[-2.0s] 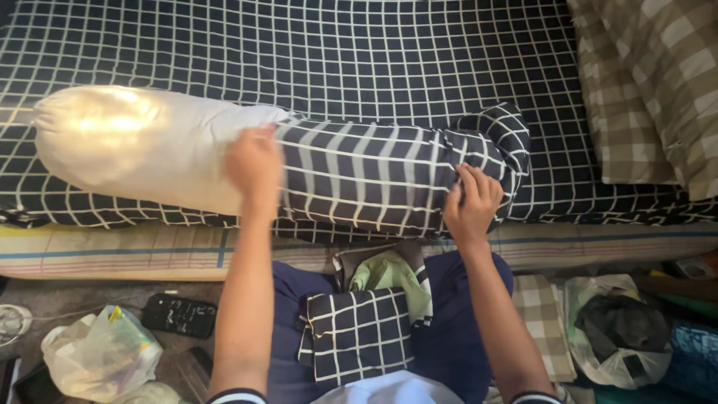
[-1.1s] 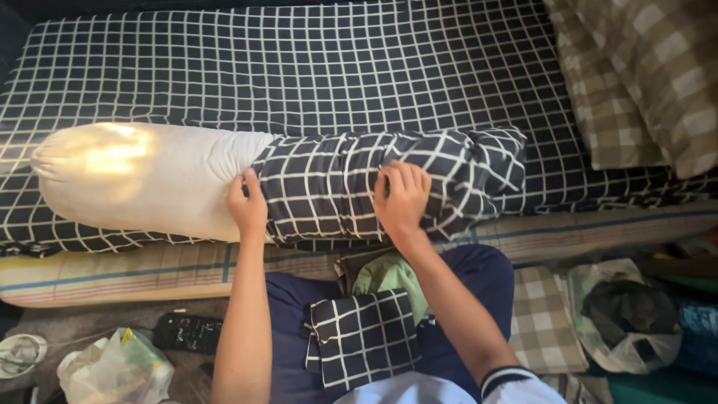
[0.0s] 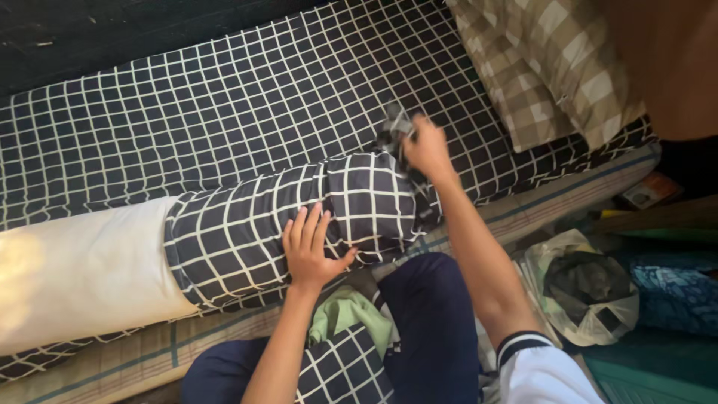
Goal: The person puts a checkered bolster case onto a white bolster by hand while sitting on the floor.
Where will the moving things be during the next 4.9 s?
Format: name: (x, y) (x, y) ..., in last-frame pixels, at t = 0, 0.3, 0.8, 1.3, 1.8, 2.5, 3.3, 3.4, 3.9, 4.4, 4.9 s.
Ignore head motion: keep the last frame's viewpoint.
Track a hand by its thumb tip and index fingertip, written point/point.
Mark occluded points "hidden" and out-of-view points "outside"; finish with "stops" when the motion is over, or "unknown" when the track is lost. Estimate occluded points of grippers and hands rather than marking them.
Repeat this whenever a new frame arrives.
white bolster: (92, 275) (113, 264) (104, 251) (99, 260) (87, 259) (85, 270) (76, 277) (70, 283) (71, 278) (84, 260) (85, 230)
black checkered bolster case: (303, 224) (323, 205) (331, 194) (328, 198) (312, 203) (318, 210) (311, 220) (308, 225) (303, 212) (309, 193) (300, 177)
left hand: (355, 241)/(325, 209) (349, 228)/(321, 197) (334, 188)/(319, 165) (346, 208)/(309, 155) (344, 201)/(308, 158) (299, 211)/(315, 190) (324, 203)/(308, 184) (324, 213)/(308, 195) (319, 189)/(299, 168) (358, 222)/(329, 165) (340, 175)/(310, 124)
right hand: (402, 134)/(411, 124) (492, 132)/(500, 120) (402, 226)/(409, 226) (378, 224)/(385, 232) (345, 230)/(352, 232) (313, 216)/(325, 220) (362, 156)/(366, 156) (352, 150)/(355, 152) (343, 177)/(346, 176) (382, 215)/(393, 217) (338, 213)/(339, 214)

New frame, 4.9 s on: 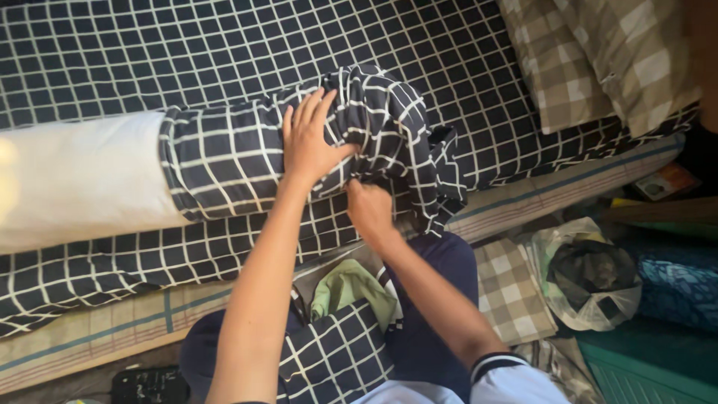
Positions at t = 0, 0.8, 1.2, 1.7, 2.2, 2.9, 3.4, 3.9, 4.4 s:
white bolster: (88, 182) (50, 252) (52, 271) (98, 255) (116, 250) (122, 232) (116, 216) (119, 244) (119, 249)
black checkered bolster case: (314, 148) (318, 203) (326, 187) (342, 149) (343, 149) (335, 145) (326, 142) (332, 154) (341, 164)
left hand: (356, 150)/(331, 92) (305, 199)/(287, 187) (254, 161)/(225, 180) (314, 183)/(286, 187) (323, 167)/(299, 122) (384, 141)/(366, 89) (374, 135)/(353, 86) (386, 171)/(375, 138) (340, 165)/(336, 159)
right hand: (350, 189)/(350, 191) (392, 144)/(402, 146) (403, 144)/(416, 144) (401, 140)/(423, 144) (388, 154)/(390, 156) (381, 169)/(391, 171) (347, 188)/(354, 193) (391, 140)/(412, 149) (343, 176)/(349, 179)

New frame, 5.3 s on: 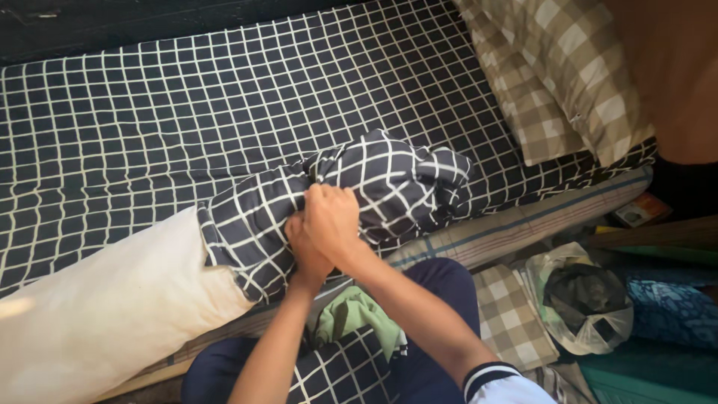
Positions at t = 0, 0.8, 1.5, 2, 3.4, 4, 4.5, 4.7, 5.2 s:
white bolster: (121, 309) (113, 261) (103, 282) (105, 264) (81, 248) (86, 274) (106, 283) (89, 300) (87, 357)
black checkered bolster case: (334, 202) (324, 168) (321, 186) (319, 176) (300, 166) (310, 189) (323, 196) (314, 205) (312, 226)
left hand: (346, 224)/(332, 206) (329, 170)/(311, 138) (342, 206)/(321, 174) (319, 174)/(301, 147) (328, 191)/(292, 162) (321, 211)/(310, 208) (346, 187)/(320, 151) (345, 199)/(318, 169) (358, 249)/(334, 218)
right hand: (309, 198)/(315, 198) (335, 210)/(340, 209) (335, 170)/(347, 176) (335, 209)/(339, 205) (352, 150)/(370, 156) (338, 208)/(345, 212) (328, 227)/(334, 230) (348, 222)/(356, 228) (381, 197)/(386, 205)

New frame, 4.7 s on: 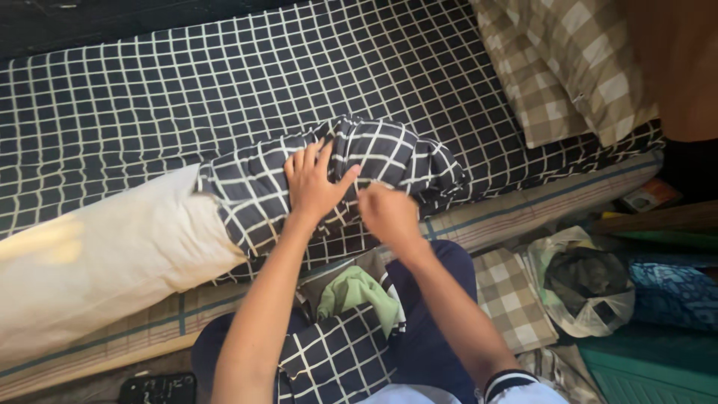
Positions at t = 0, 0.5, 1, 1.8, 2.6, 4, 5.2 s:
white bolster: (118, 260) (118, 312) (95, 323) (93, 299) (111, 264) (101, 297) (134, 172)
black checkered bolster case: (328, 177) (326, 198) (321, 199) (329, 161) (328, 153) (327, 178) (347, 155)
left hand: (359, 171)/(331, 142) (371, 220)/(348, 189) (341, 201)/(328, 172) (275, 147)/(262, 136) (331, 172)/(305, 126) (173, 216)/(178, 237) (354, 167)/(327, 125)
right hand: (361, 193)/(369, 200) (394, 170)/(399, 177) (360, 146)/(366, 150) (389, 170)/(396, 170) (351, 150)/(370, 160) (306, 145)/(318, 156) (404, 134)/(412, 142)

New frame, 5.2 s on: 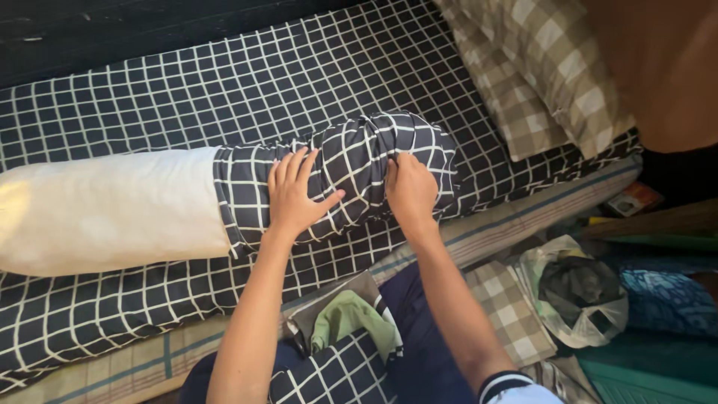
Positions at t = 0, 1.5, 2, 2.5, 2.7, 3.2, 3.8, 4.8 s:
white bolster: (114, 211) (155, 206) (186, 192) (166, 194) (152, 200) (146, 204) (135, 212) (120, 204)
black checkered bolster case: (334, 182) (346, 182) (372, 169) (356, 172) (355, 173) (347, 181) (356, 192) (342, 190)
left hand: (341, 193)/(313, 153) (395, 179)/(385, 155) (381, 154)/(369, 135) (375, 152)/(369, 126) (375, 158)/(363, 128) (378, 175)/(375, 153) (386, 210)/(373, 182) (406, 190)/(379, 182)
right hand: (390, 159)/(398, 166) (453, 175)/(471, 150) (519, 179)/(528, 170) (410, 195)/(426, 194) (386, 207)/(389, 208) (409, 158)/(427, 169) (357, 171)/(362, 176) (390, 116)/(390, 113)

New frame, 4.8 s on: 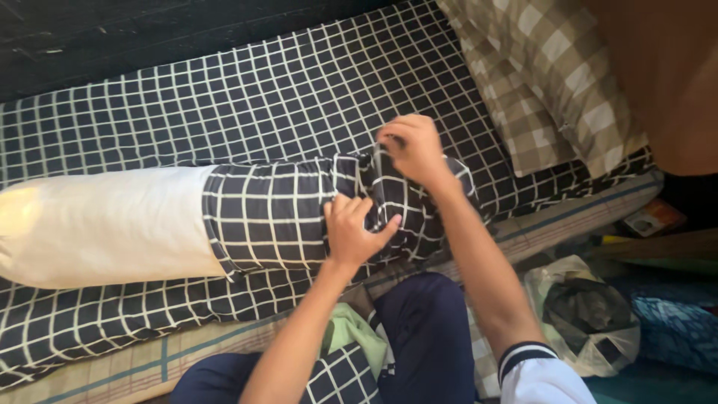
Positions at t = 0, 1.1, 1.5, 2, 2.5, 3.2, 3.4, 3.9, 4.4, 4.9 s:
white bolster: (110, 227) (149, 199) (140, 204) (136, 222) (132, 225) (130, 233) (125, 229) (139, 218) (101, 222) (54, 238)
black checkered bolster case: (334, 213) (349, 175) (342, 175) (336, 202) (348, 207) (333, 218) (327, 218) (334, 202) (333, 197) (313, 195)
left hand: (398, 216)/(371, 206) (410, 176)/(381, 141) (384, 171)/(371, 162) (380, 213)/(370, 209) (386, 241)/(377, 230) (404, 188)/(394, 175) (373, 192)/(366, 189) (341, 148)/(334, 135) (231, 214)/(206, 212) (191, 202)/(192, 208)
right hand: (384, 140)/(384, 138) (386, 223)/(387, 220) (409, 190)/(415, 193) (404, 157)/(403, 154) (362, 178)/(365, 162) (419, 150)/(420, 144) (376, 149)/(375, 144) (382, 208)/(396, 213) (390, 188)/(392, 172) (400, 157)/(395, 148)

